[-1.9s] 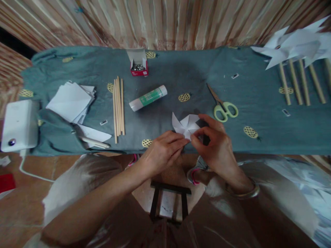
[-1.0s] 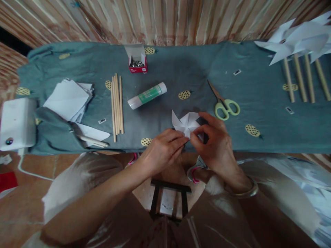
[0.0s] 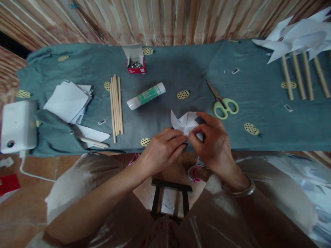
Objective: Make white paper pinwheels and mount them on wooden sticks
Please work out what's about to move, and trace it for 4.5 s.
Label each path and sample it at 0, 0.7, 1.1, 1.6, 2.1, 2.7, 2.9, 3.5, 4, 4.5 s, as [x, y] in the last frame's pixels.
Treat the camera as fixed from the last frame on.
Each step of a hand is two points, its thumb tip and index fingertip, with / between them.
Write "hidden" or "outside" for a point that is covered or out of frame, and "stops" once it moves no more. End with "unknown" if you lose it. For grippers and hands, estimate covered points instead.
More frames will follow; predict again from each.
white paper pinwheel: [185, 127] [186, 127] [188, 128] [191, 127] [189, 127] [190, 128] [191, 128] [190, 131] [188, 133] [190, 139]
left hand: [185, 145]/[189, 141] [181, 120]/[183, 110] [184, 122]/[188, 113] [185, 122]/[187, 114] [185, 146]/[192, 127] [189, 150]/[192, 144] [190, 151]/[193, 143] [173, 127]/[185, 134] [189, 135]/[191, 135] [193, 141]/[189, 144]
right hand: [194, 133]/[191, 136] [194, 133]/[192, 136] [195, 132]/[193, 137] [197, 132]/[196, 136] [197, 136]/[195, 132] [202, 143]/[197, 143] [202, 138]/[198, 138] [203, 138]/[199, 137] [196, 148]/[192, 152] [196, 154]/[191, 157]

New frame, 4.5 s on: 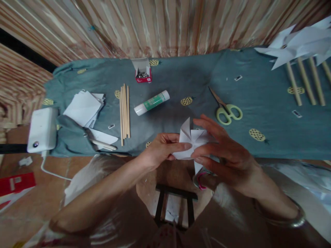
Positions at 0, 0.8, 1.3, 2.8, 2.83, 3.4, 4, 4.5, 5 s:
white paper pinwheel: [193, 143] [187, 128] [185, 127] [183, 125] [183, 125] [183, 126] [184, 128] [185, 129] [187, 128]
left hand: [195, 145]/[191, 148] [188, 133]/[185, 134] [185, 132]/[184, 131] [182, 129]/[181, 129] [182, 129]/[181, 130] [181, 130]/[182, 131] [185, 132]/[185, 134] [186, 135]/[185, 132] [176, 128]/[174, 113]
right hand: [198, 158]/[194, 161] [192, 135]/[192, 139] [190, 133]/[189, 136] [202, 122]/[211, 107] [200, 123]/[208, 108] [184, 130]/[193, 110] [181, 130]/[190, 115] [183, 131]/[188, 120] [187, 131]/[192, 123]

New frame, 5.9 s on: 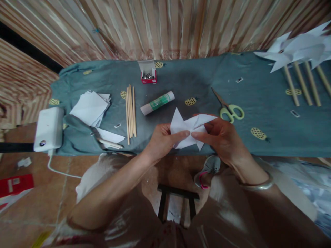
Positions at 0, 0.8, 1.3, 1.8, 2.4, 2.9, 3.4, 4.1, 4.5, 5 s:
white paper pinwheel: [190, 131] [189, 128] [188, 127] [184, 120] [185, 121] [188, 123] [188, 124] [188, 124] [187, 124] [191, 129]
left hand: [193, 132]/[189, 136] [191, 127]/[188, 132] [189, 125]/[187, 130] [186, 120]/[184, 125] [186, 120]/[185, 125] [189, 123]/[187, 126] [190, 125]/[188, 127] [191, 127]/[189, 125] [189, 125]/[187, 126] [192, 131]/[189, 133]
right hand: [189, 136]/[194, 121] [189, 134]/[193, 120] [190, 132]/[197, 117] [195, 133]/[196, 128] [192, 132]/[195, 133] [194, 131]/[197, 134] [195, 129]/[198, 134] [196, 129]/[198, 133] [196, 130]/[199, 134] [194, 131]/[198, 131]

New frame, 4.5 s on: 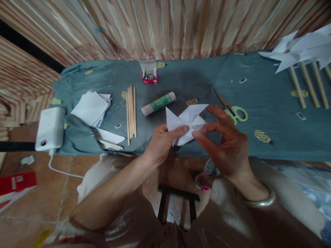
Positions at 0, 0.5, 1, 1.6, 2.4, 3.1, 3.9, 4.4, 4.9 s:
white paper pinwheel: [189, 125] [192, 131] [192, 133] [198, 132] [194, 134] [194, 136] [194, 138] stops
left hand: [191, 127]/[189, 128] [193, 133]/[191, 135] [198, 136]/[191, 139] [187, 132]/[188, 123] [185, 129]/[190, 131] [193, 140]/[192, 142] [194, 141]/[188, 145] stops
right hand: [197, 132]/[200, 137] [195, 133]/[199, 133] [190, 137]/[196, 136] [198, 132]/[201, 133] [194, 137]/[196, 135] [193, 139]/[194, 137] [193, 143]/[193, 142] [194, 143]/[193, 143] unknown

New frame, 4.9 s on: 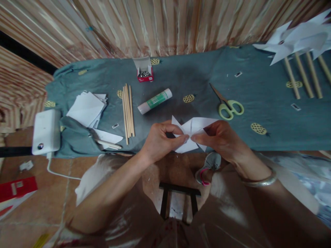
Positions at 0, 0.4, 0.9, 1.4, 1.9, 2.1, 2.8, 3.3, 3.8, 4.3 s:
white paper pinwheel: [190, 135] [190, 135] [190, 137] [190, 136] [192, 126] [190, 124] [187, 124] [192, 119] [204, 118] [210, 113]
left hand: [190, 137]/[185, 142] [192, 138]/[185, 143] [190, 139]/[185, 144] [191, 138]/[186, 143] [193, 131]/[182, 110] [195, 130]/[189, 124] [192, 127]/[189, 125] [197, 122]/[193, 122] [211, 120]/[206, 119] [217, 116]/[211, 115]

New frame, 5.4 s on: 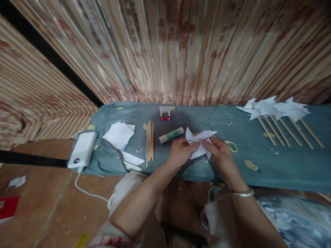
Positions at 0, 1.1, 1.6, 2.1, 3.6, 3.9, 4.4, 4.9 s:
white paper pinwheel: [200, 143] [155, 115] [157, 115] [158, 115] [153, 114] [155, 115] [179, 129] [184, 134]
small metal thumbtack: hidden hidden hidden hidden hidden [182, 121] [196, 136] hidden
left hand: [203, 143]/[199, 143] [158, 116]/[156, 118] [158, 116]/[157, 120] [161, 116]/[158, 121] [157, 114]/[155, 118] [158, 116]/[155, 119] [180, 130]/[178, 130] [185, 135]/[184, 135]
right hand: [202, 141]/[198, 142] [162, 118]/[161, 114] [161, 112]/[161, 106] unknown

